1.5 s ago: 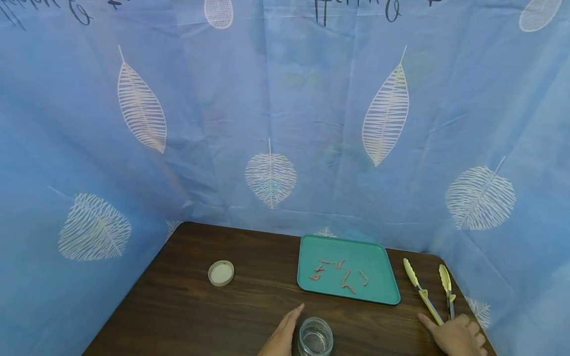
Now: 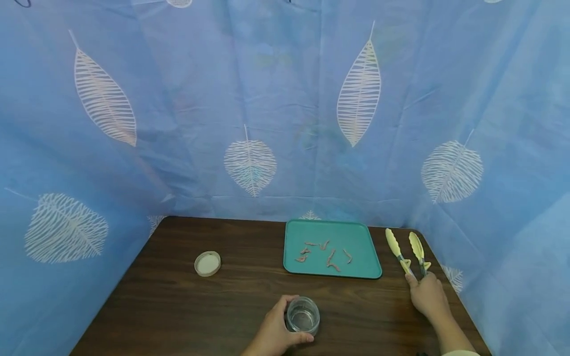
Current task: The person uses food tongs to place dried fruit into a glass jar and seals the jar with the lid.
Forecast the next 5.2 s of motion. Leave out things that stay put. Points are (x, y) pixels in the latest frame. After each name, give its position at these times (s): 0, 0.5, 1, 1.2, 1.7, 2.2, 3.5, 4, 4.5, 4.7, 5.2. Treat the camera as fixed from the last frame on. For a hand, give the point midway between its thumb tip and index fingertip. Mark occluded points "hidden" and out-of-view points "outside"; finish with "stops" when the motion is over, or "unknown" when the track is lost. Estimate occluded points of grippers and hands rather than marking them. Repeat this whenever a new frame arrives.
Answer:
yellow-tipped metal tongs: (415, 267) (393, 270) (375, 280) (373, 279) (374, 282) (373, 290) (350, 324) (345, 335) (345, 338) (343, 337) (344, 326)
pink dried fruit strip: (348, 256) (348, 256) (348, 256) (352, 253) (351, 253) (348, 262) (315, 288) (305, 302) (304, 314) stops
right hand: (425, 275) (406, 280) (390, 289) (387, 289) (388, 291) (387, 299) (364, 334) (360, 347) (360, 347) (359, 347) (361, 336)

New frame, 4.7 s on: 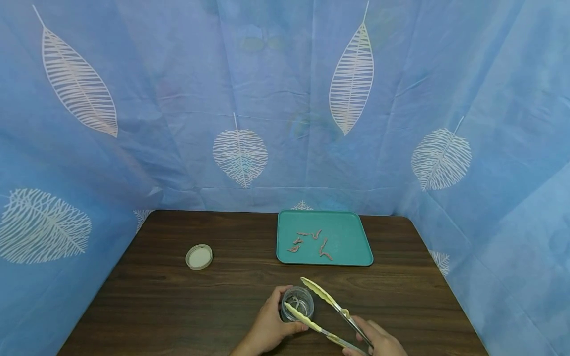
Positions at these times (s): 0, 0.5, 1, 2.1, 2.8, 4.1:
yellow-tipped metal tongs: (338, 325) (339, 315) (344, 308) (354, 275) (352, 274) (350, 272)
right hand: (352, 334) (355, 323) (358, 317) (366, 281) (363, 279) (360, 278)

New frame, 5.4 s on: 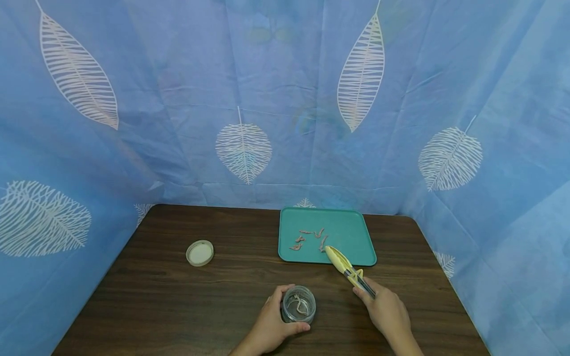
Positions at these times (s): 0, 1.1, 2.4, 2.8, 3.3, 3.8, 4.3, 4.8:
yellow-tipped metal tongs: (354, 277) (347, 293) (347, 324) (348, 323) (355, 311) (358, 303) (366, 298) (375, 292)
pink dried fruit strip: (325, 249) (311, 260) (301, 290) (302, 306) hidden hidden hidden hidden
right hand: (366, 285) (358, 299) (360, 331) (361, 331) (367, 319) (370, 310) (378, 305) (384, 300)

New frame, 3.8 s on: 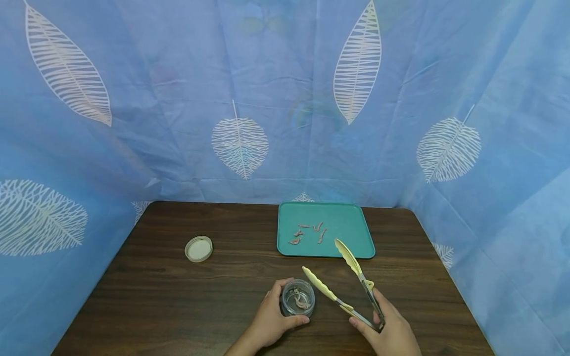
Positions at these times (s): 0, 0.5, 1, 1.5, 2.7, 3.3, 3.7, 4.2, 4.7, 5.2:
yellow-tipped metal tongs: (356, 296) (365, 291) (373, 285) (369, 278) (345, 261) (346, 261) (348, 260) (348, 263) (349, 270) (347, 278)
right hand: (369, 303) (377, 298) (382, 292) (380, 284) (356, 268) (357, 268) (359, 269) (360, 272) (360, 279) (358, 286)

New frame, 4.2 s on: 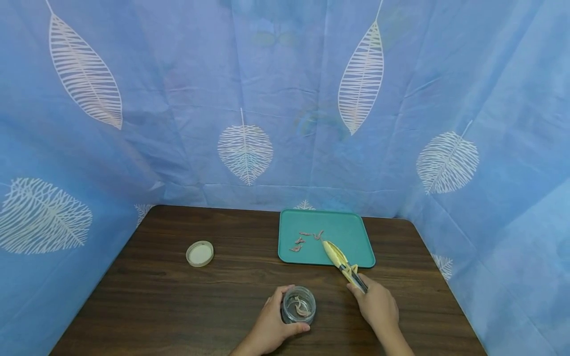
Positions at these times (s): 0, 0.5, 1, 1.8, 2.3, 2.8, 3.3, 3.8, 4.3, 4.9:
yellow-tipped metal tongs: (349, 271) (350, 277) (348, 285) (346, 304) (345, 320) (349, 329) (351, 329) (354, 310) (347, 297) (334, 275)
pink dried fruit strip: (322, 241) (320, 243) (317, 249) (307, 263) (301, 277) (299, 289) (298, 304) hidden hidden hidden
right hand: (361, 280) (360, 286) (359, 294) (359, 314) (358, 331) (359, 337) (365, 337) (364, 318) (355, 304) (346, 284)

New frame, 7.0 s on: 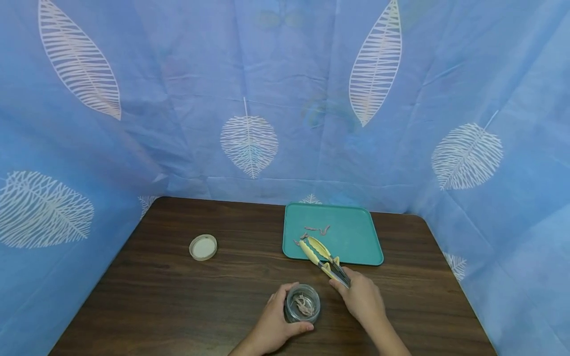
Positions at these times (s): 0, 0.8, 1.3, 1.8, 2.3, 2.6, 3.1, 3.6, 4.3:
yellow-tipped metal tongs: (330, 265) (330, 264) (337, 267) (345, 277) (350, 295) (352, 304) (353, 319) (354, 320) (363, 294)
pink dried fruit strip: (302, 243) (302, 243) (306, 240) (310, 245) (306, 261) (304, 270) (302, 289) hidden hidden
right hand: (343, 274) (343, 274) (350, 277) (358, 289) (366, 306) (367, 316) (371, 332) (372, 331) (376, 305)

